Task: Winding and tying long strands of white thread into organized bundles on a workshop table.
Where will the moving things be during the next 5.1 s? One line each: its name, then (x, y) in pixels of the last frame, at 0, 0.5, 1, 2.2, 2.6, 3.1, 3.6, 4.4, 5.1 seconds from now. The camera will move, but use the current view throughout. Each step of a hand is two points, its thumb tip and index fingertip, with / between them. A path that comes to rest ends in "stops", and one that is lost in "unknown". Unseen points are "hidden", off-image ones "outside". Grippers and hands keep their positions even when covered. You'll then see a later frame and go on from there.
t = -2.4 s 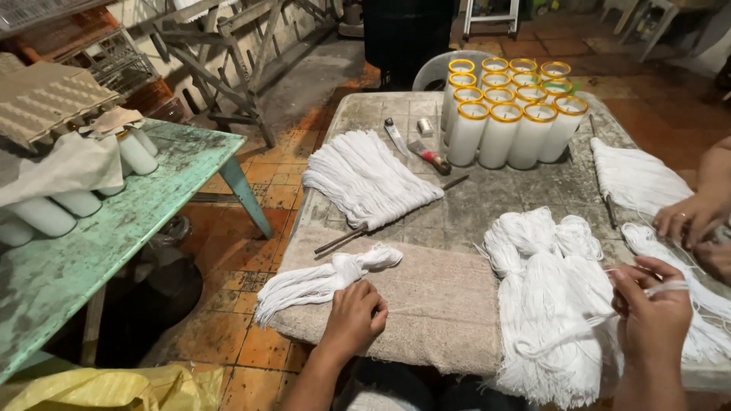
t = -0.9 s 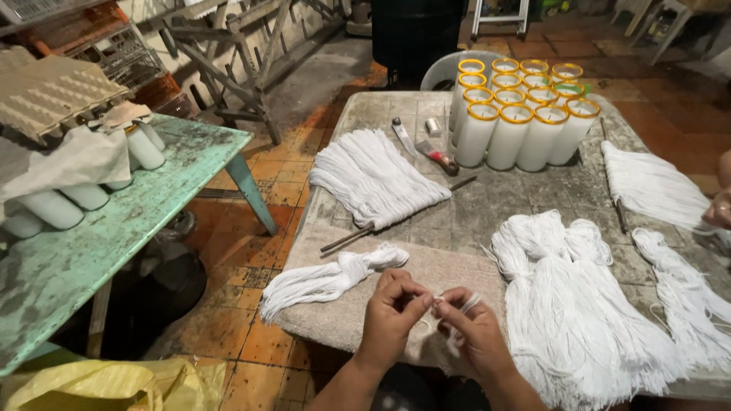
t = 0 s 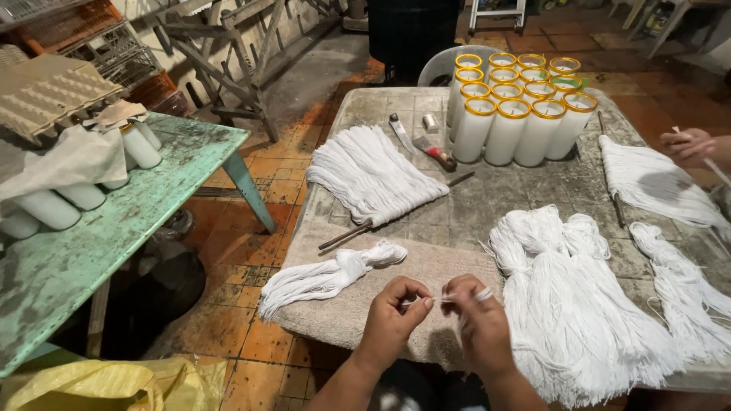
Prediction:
looped bunch of white thread strands: (475, 299) (522, 303) (469, 292) (590, 275) (473, 283) (559, 298) (554, 302) (596, 303) (485, 300)
left hand: (431, 300)/(427, 302) (425, 299)/(424, 303) (375, 267)/(378, 255) (366, 263)/(364, 241) (455, 286)/(464, 260) (359, 284)/(363, 284) (369, 283)/(366, 282) (381, 291)/(377, 292) (450, 288)/(463, 274)
right hand: (455, 293)/(453, 305) (523, 282)/(510, 254) (416, 261)/(414, 254) (653, 188)/(646, 208) (450, 294)/(444, 301) (558, 263)/(555, 267) (558, 263)/(558, 268) (604, 259)/(610, 247) (454, 298)/(450, 276)

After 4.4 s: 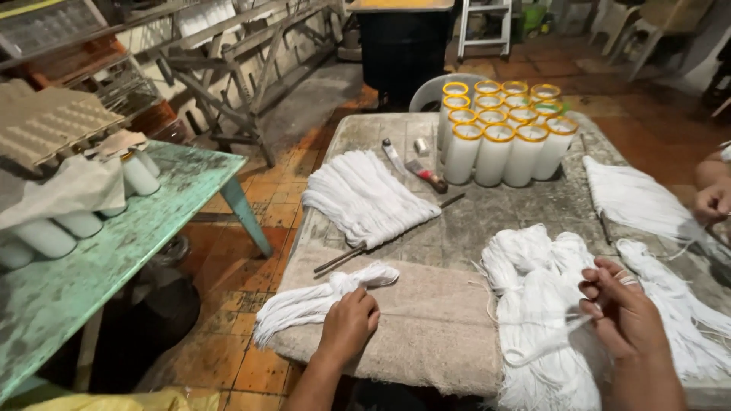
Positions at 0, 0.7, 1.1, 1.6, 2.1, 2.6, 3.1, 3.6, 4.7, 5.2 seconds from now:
small knotted bundle of white thread: (323, 297) (323, 297) (323, 297) (323, 297) (323, 297) (323, 297) (323, 297) (323, 297) (309, 300) (309, 302)
looped bunch of white thread strands: (585, 317) (476, 317) (490, 316) (495, 321) (450, 352) (469, 318) (475, 311) (433, 341) (452, 314) (446, 317)
left hand: (376, 311)/(372, 312) (441, 305)/(455, 291) (445, 321)/(447, 320) (443, 322)/(442, 322) (446, 341)/(447, 342) (430, 316)/(430, 306) (433, 307)/(431, 307) (430, 307)/(433, 305) (366, 274)/(358, 272) (367, 278)/(358, 274)
right hand: (590, 273)/(596, 262) (446, 315)/(442, 293) (448, 319)/(452, 295) (453, 322)/(455, 299) (428, 330)/(426, 332) (444, 313)/(441, 315) (443, 310)/(442, 308) (415, 369)/(407, 319) (396, 268)/(398, 271) (382, 275)/(383, 275)

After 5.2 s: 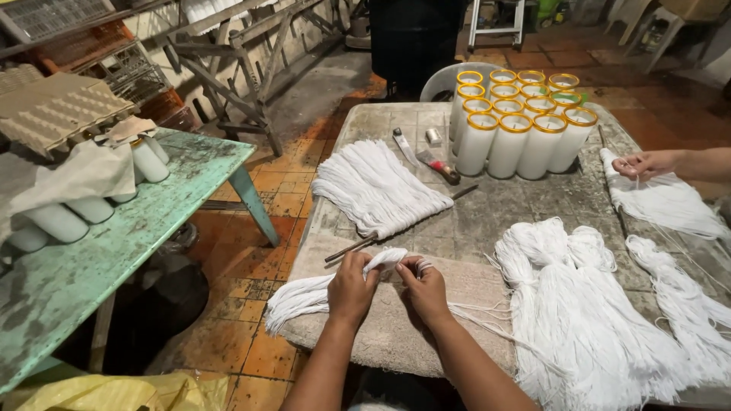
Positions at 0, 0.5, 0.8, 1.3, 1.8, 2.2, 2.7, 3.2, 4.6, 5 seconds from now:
small knotted bundle of white thread: (323, 291) (323, 292) (323, 292) (331, 291) (347, 290) stops
looped bunch of white thread strands: (459, 309) (469, 313) (501, 320) (565, 307) (483, 287) (577, 290) (567, 322) (566, 327) (635, 328) (540, 302)
left hand: (380, 269)/(371, 265) (374, 268)/(369, 263) (371, 271)/(370, 264) (384, 273)/(388, 257) (447, 283)/(455, 260) (406, 297)/(411, 305) (368, 301)/(368, 302) (382, 302)/(378, 304) (413, 330)/(411, 330) (396, 299)/(397, 293)
right hand: (395, 266)/(397, 266) (417, 269)/(420, 269) (448, 284)/(446, 276) (551, 278)/(538, 278) (457, 297)/(454, 302) (559, 272)/(553, 273) (588, 279)/(586, 286) (585, 280)/(583, 287) (691, 279)/(696, 288) (509, 296)/(507, 297)

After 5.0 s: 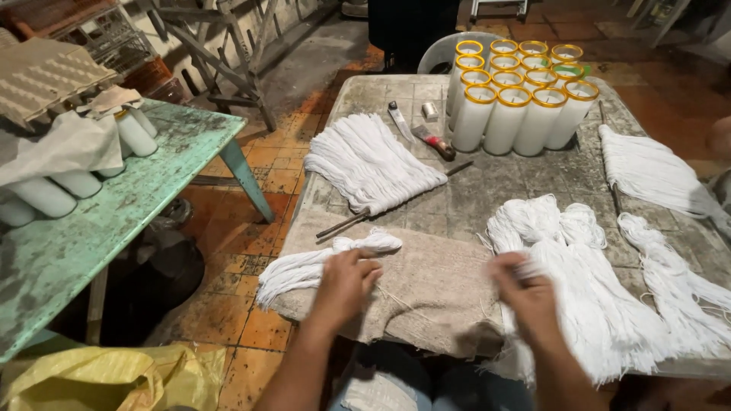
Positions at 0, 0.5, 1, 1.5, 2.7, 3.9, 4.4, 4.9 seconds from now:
looped bunch of white thread strands: (523, 276) (467, 289) (491, 353) (472, 304) (459, 291) (453, 301) (559, 271) (466, 275)
left hand: (382, 273)/(384, 267) (422, 285)/(423, 286) (332, 256)/(336, 256) (406, 288)/(402, 293) (425, 275)/(424, 272) (431, 279)/(431, 277) (404, 276)/(405, 280) (365, 243)/(367, 240)
right hand: (493, 271)/(491, 271) (433, 293)/(432, 283) (480, 369)/(470, 343) (450, 310)/(463, 281) (433, 285)/(432, 287) (454, 285)/(453, 296) (639, 224)/(636, 233) (409, 233)/(410, 231)

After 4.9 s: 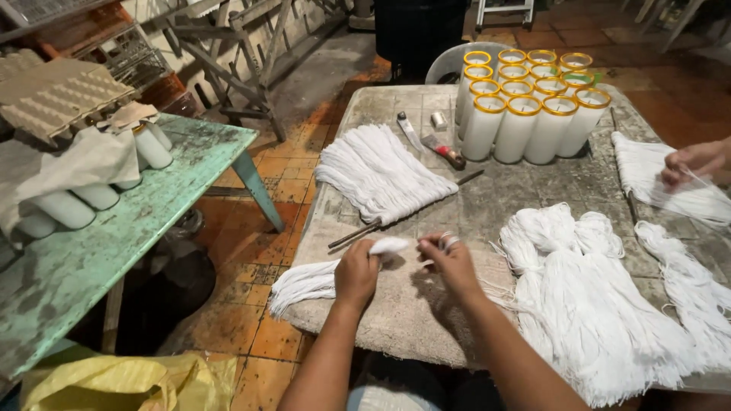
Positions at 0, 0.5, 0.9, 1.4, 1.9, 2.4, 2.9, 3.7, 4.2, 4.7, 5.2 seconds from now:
looped bunch of white thread strands: (480, 285) (472, 296) (477, 294) (474, 294) (477, 295) (475, 293) (472, 294) (476, 277) (571, 272) (523, 290) (573, 311)
left hand: (376, 253)/(378, 250) (374, 246)/(374, 251) (374, 247)/(374, 254) (372, 248)/(373, 250) (372, 246)/(372, 249) (369, 244)/(370, 248) (373, 246)/(373, 251) (372, 251)/(372, 256) (402, 251)/(399, 230) (449, 277)/(451, 286) (362, 283)/(363, 288)
right hand: (421, 243)/(422, 241) (395, 260)/(399, 257) (402, 255)/(403, 253) (398, 255)/(399, 254) (401, 251)/(405, 250) (402, 263)/(403, 262) (399, 258)/(400, 253) (466, 225)/(463, 234) (549, 260)/(543, 255) (505, 279)/(493, 274) (574, 269)/(574, 273)

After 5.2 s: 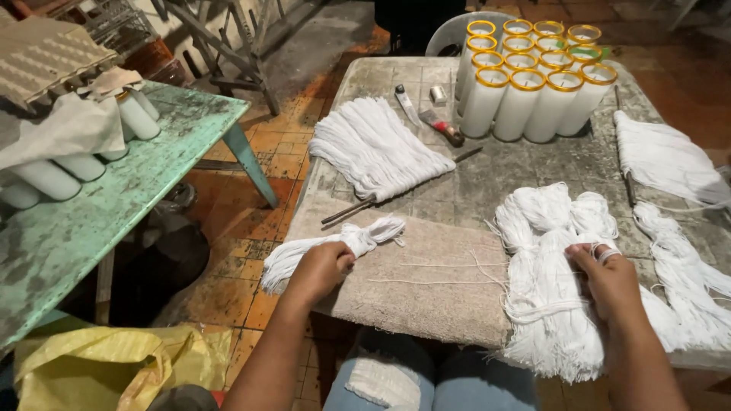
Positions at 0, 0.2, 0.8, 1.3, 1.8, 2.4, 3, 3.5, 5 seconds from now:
looped bunch of white thread strands: (565, 291) (564, 290) (569, 291) (567, 292) (603, 284) (507, 288) (487, 277) (494, 278) (506, 227)
left hand: (355, 261)/(356, 265) (388, 263)/(390, 264) (383, 259)/(383, 261) (372, 280)/(367, 280) (374, 283)/(368, 279) (455, 278)/(454, 275) (448, 268)/(445, 266) (449, 277)/(446, 277) (394, 233)/(386, 218)
right hand: (568, 250)/(568, 254) (566, 250)/(569, 253) (577, 251)/(567, 248) (575, 251)/(570, 242) (604, 238)/(624, 217) (466, 278)/(493, 242) (453, 276)/(455, 278) (456, 273)/(457, 272) (485, 212)/(470, 203)

